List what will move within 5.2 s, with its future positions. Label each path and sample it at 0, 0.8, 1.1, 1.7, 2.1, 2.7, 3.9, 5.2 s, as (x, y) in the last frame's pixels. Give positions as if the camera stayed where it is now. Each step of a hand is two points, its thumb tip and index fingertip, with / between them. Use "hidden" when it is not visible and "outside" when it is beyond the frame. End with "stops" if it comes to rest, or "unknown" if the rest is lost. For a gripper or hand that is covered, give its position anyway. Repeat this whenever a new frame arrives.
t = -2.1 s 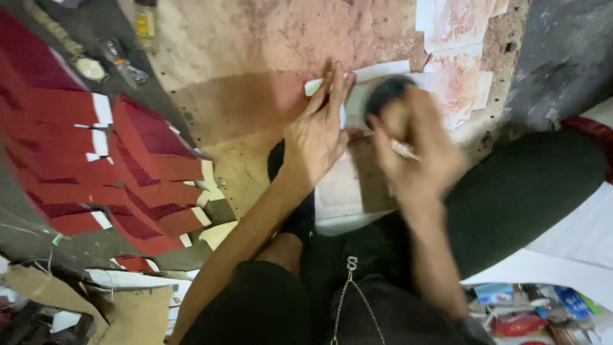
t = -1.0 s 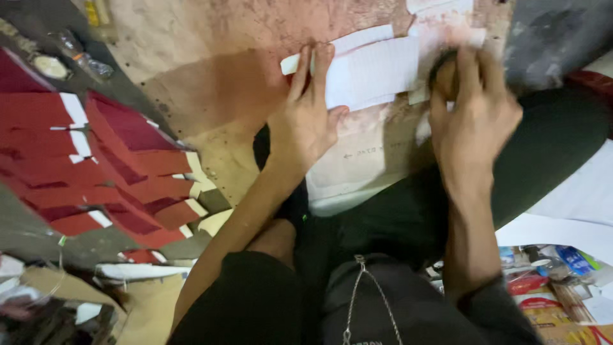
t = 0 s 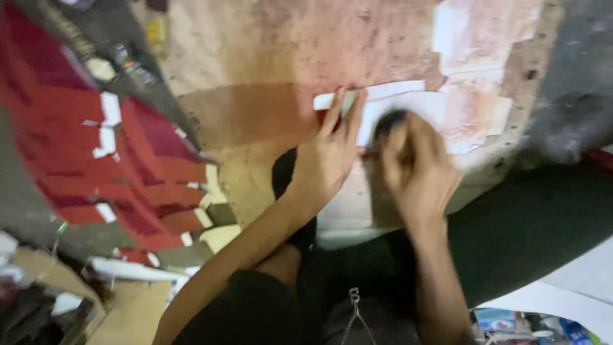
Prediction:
round black and brown pressing tool: (398, 134) (450, 129) (483, 99) (412, 107) (577, 64) (598, 63) stops
small bundle of white and red carton blanks: (378, 110) (378, 110) (378, 110) (378, 110) (378, 110) (391, 106) (244, 88) (244, 88)
stack of white and red carton blanks: hidden hidden hidden hidden hidden (399, 83) (395, 107) (333, 144)
left hand: (349, 122)/(360, 79) (336, 128)/(376, 109) (332, 130)/(375, 107) (363, 138)/(352, 74) (360, 133)/(361, 108) (353, 107)/(361, 89) (379, 117)/(369, 48) (295, 178)/(305, 138)
right hand: (381, 122)/(406, 90) (423, 132)/(454, 108) (456, 109)/(489, 82) (397, 111)/(443, 85) (508, 95)/(556, 81) (375, 137)/(450, 78) (403, 136)/(413, 135) (407, 228)/(392, 219)

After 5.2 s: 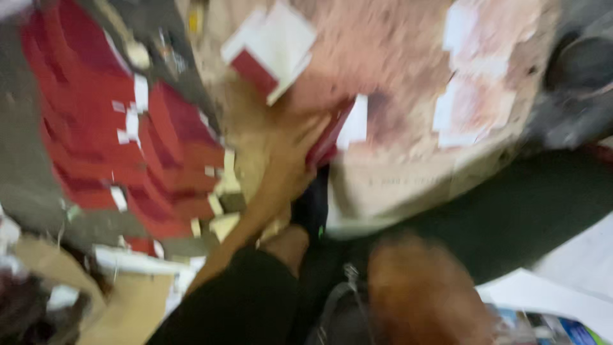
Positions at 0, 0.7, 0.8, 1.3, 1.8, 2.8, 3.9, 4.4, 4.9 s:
stack of white and red carton blanks: (339, 128) (332, 118) (339, 147) (342, 140) (328, 122) (337, 140) (334, 135) (338, 136) (322, 125)
left hand: (301, 159)/(314, 118) (320, 149)/(316, 125) (320, 152)/(315, 127) (322, 146)/(320, 125) (319, 140)/(317, 122) (320, 147)/(309, 125) (314, 136)/(314, 129) (313, 140)/(290, 118) (298, 156)/(307, 125)
right hand: (401, 201)/(388, 196) (366, 159)/(367, 145) (368, 155)/(366, 141) (371, 153)/(371, 145) (364, 154)/(361, 143) (364, 156)/(366, 142) (360, 154)/(358, 144) (360, 152)/(365, 134) (346, 156)/(359, 143)

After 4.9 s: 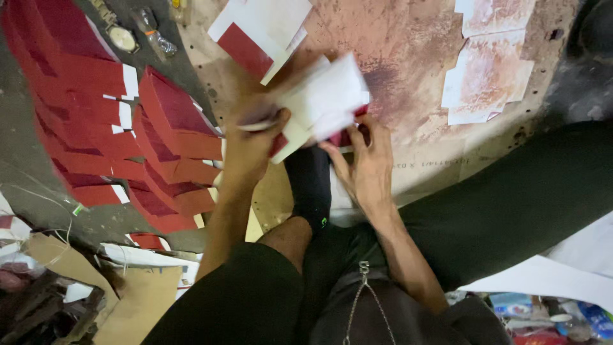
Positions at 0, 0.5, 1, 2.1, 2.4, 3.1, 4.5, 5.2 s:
stack of white and red carton blanks: (316, 103) (318, 104) (325, 101) (313, 101) (330, 106) (319, 103) (317, 115) (320, 117)
left hand: (292, 139)/(300, 104) (305, 121)/(300, 106) (302, 123)/(292, 106) (307, 118)/(303, 108) (306, 117)/(301, 103) (309, 114)/(299, 98) (281, 132)/(283, 109) (293, 133)/(291, 105)
right hand: (344, 136)/(358, 121) (356, 136)/(356, 122) (360, 134)/(362, 124) (352, 132)/(354, 119) (355, 135)/(354, 121) (349, 129)/(348, 119) (386, 207)/(374, 190) (348, 129)/(347, 113)

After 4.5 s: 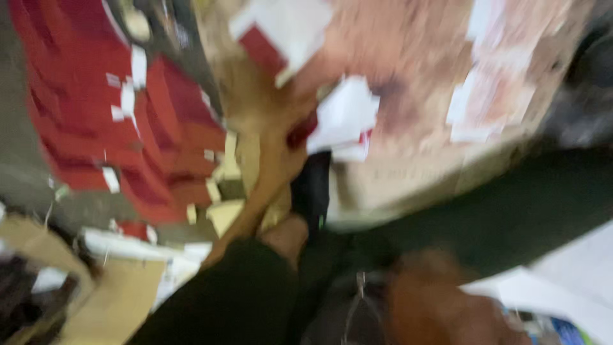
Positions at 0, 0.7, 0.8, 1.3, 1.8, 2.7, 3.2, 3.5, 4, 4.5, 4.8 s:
stack of white and red carton blanks: (340, 118) (342, 120) (347, 109) (341, 101) (337, 118) (338, 112) (339, 117) (344, 117) (343, 118) (344, 110) (352, 116)
left hand: (302, 130)/(308, 107) (312, 132)/(314, 105) (317, 142)/(318, 117) (330, 131)/(320, 115) (325, 119)/(310, 90) (325, 134)/(306, 127) (323, 117)/(308, 101) (324, 111)/(308, 97) (333, 124)/(315, 109) (331, 107)/(316, 96) (332, 105)/(319, 95)
right hand: (404, 213)/(392, 196) (369, 135)/(371, 119) (367, 143)/(370, 132) (366, 132)/(370, 114) (360, 130)/(360, 117) (355, 145)/(365, 124) (357, 146)/(361, 125) (354, 136)/(358, 119) (357, 134)/(360, 121) (358, 134)/(365, 113) (356, 132)/(364, 111)

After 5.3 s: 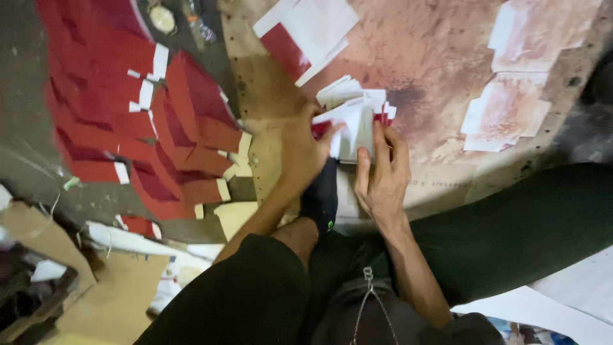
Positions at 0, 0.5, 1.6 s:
stack of white and red carton blanks: (352, 119) (349, 119) (347, 88)
left hand: (336, 110)/(318, 98) (333, 121)/(311, 110) (345, 115)/(348, 79)
right hand: (359, 136)/(366, 115) (360, 139)/(369, 123) (371, 93)/(372, 67)

